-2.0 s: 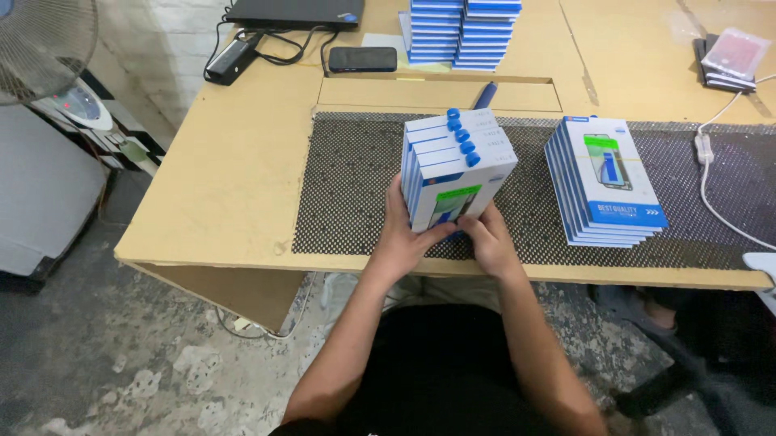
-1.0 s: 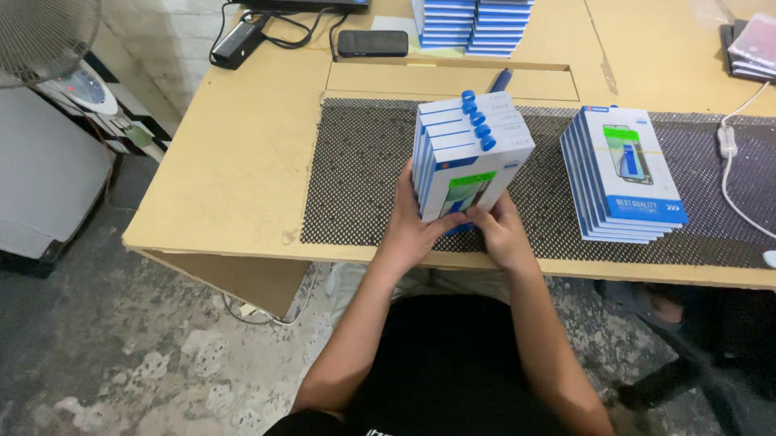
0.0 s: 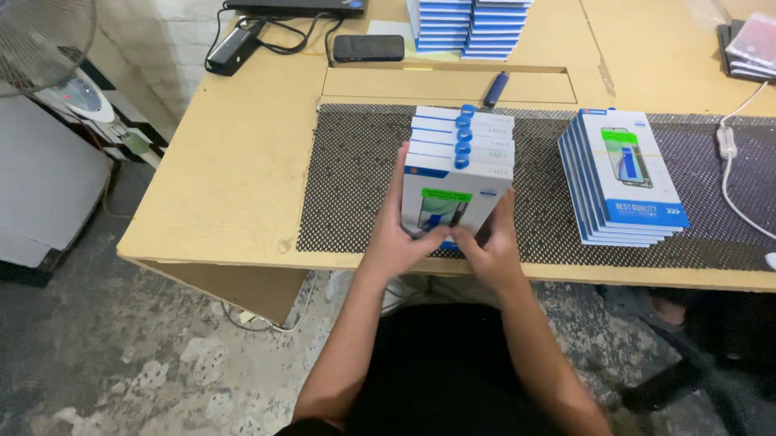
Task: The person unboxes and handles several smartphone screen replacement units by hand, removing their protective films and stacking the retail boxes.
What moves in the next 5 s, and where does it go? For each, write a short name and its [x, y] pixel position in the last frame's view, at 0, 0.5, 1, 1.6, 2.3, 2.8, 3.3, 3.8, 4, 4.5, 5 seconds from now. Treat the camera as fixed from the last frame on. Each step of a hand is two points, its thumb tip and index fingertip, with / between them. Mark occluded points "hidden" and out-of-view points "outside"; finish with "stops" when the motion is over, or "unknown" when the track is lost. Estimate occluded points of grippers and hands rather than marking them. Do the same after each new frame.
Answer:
bundle of blue and white screen boxes: [457, 176] [457, 173] [457, 175] [462, 172] [520, 146] [692, 144] [707, 134] [692, 133] [689, 134] [676, 34] [569, 27]
bundle of blue and white screen boxes: [623, 176] [623, 176] [623, 176] [623, 176] [623, 176] [623, 176] [623, 176] [642, 215] [644, 221] [630, 141] [552, 118]
left hand: [456, 229]/[401, 144] [442, 204]/[409, 142] [396, 198]/[409, 148] [419, 220]/[402, 152] [467, 228]/[462, 155] [645, 169]/[588, 160] [653, 142]/[601, 156] [642, 139]/[595, 139] [639, 139]/[599, 137] [626, 42]/[583, 44] [546, 12]/[518, 33]
right hand: [451, 229]/[485, 174] [468, 206]/[495, 164] [498, 210]/[482, 169] [481, 220]/[494, 169] [512, 226]/[538, 167] [700, 174]/[667, 179] [749, 151]/[695, 156] [712, 152]/[653, 153] [709, 160]/[659, 162] [702, 76]/[644, 79] [609, 65]/[571, 70]

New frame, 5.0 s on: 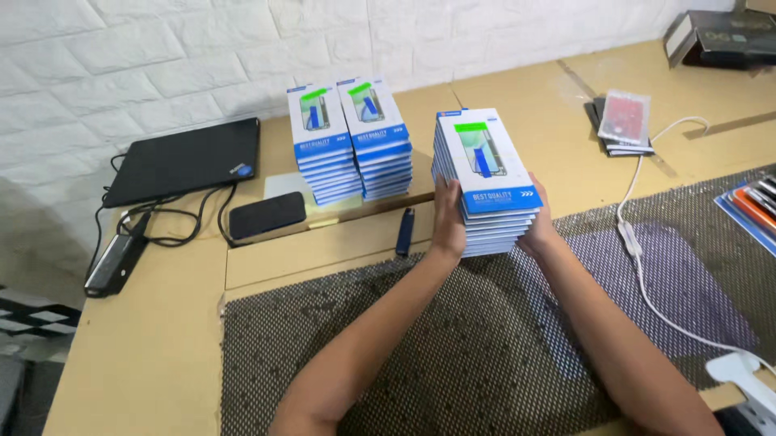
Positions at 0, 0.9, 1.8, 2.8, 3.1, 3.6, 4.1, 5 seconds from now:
bundle of blue and white screen boxes: [485, 167] [445, 141] [486, 102] stops
bundle of blue and white screen boxes: [487, 236] [457, 207] [487, 172] stops
tall stack of blue and white screen boxes: [323, 139] [323, 139] [323, 139] [343, 64] [341, 61] [327, 58] [327, 88] [335, 108]
left hand: [458, 162]/[439, 160] [412, 149]/[402, 146] [345, 134]/[344, 128] [342, 141]/[333, 122] [352, 144]/[336, 117] [345, 133]/[326, 115] [343, 179]/[341, 163] [310, 143]/[326, 148]
right hand: [535, 169]/[501, 170] [503, 150]/[480, 152] [417, 130]/[424, 125] [360, 152]/[390, 130] [359, 135]/[384, 119] [354, 134]/[371, 117] [373, 184]/[376, 149] [399, 138]/[389, 139]

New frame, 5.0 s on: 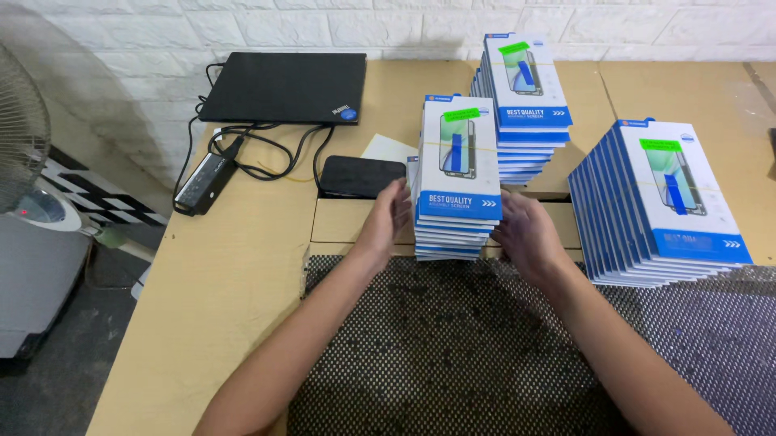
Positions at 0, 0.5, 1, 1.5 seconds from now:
tall stack of blue and white screen boxes: [456, 176] [461, 206] [412, 260] [339, 314]
left hand: [395, 183]/[405, 179] [418, 196]/[421, 186] [365, 254]/[382, 224] [287, 306]/[328, 294]
right hand: [509, 195]/[485, 181] [502, 193]/[467, 205] [462, 265]/[412, 271] [374, 331]/[327, 314]

